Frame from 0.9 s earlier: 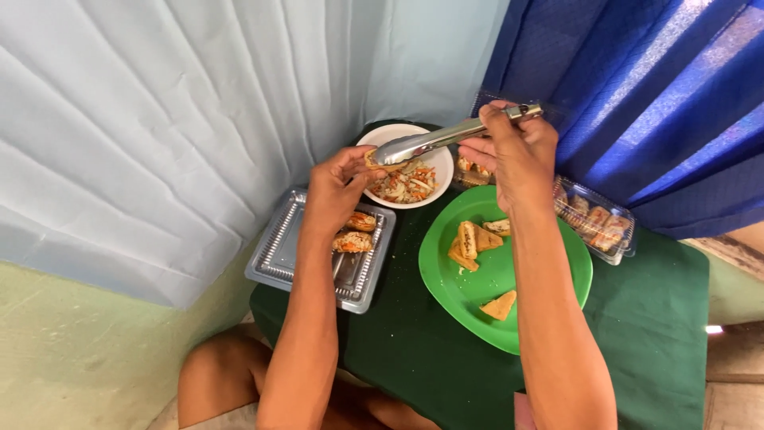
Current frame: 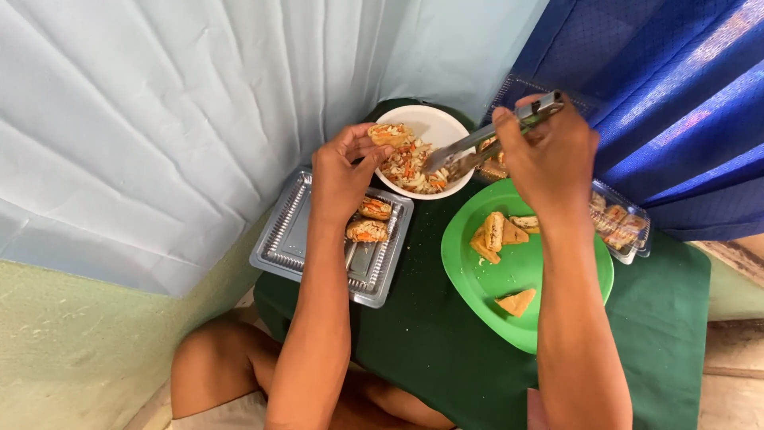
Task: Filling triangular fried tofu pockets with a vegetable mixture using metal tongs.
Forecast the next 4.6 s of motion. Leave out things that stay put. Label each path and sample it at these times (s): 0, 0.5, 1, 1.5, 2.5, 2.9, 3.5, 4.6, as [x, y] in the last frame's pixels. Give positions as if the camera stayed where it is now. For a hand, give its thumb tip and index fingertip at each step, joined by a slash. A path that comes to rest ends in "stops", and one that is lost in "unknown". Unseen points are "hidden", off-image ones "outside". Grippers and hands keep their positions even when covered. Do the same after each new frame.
metal tongs: [492, 136] [459, 139] [462, 135] [462, 136] [496, 117] [499, 117] [485, 129] [510, 107]
right hand: [499, 114]/[517, 111] [473, 122]/[480, 118] [469, 128]/[477, 113] [476, 126]/[483, 120] [511, 106]/[522, 95] [512, 105]/[524, 95] [494, 121]/[501, 111] [548, 91]/[561, 75]

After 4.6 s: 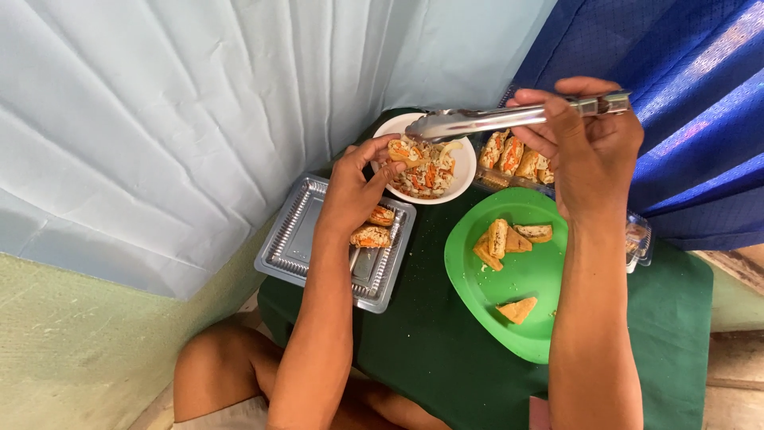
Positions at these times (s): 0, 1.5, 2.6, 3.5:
metal tongs: [516, 116] [510, 119] [484, 134] [491, 158]
right hand: [553, 101]/[567, 85] [557, 98]/[561, 89] [489, 125]/[504, 108] [502, 165]/[509, 142]

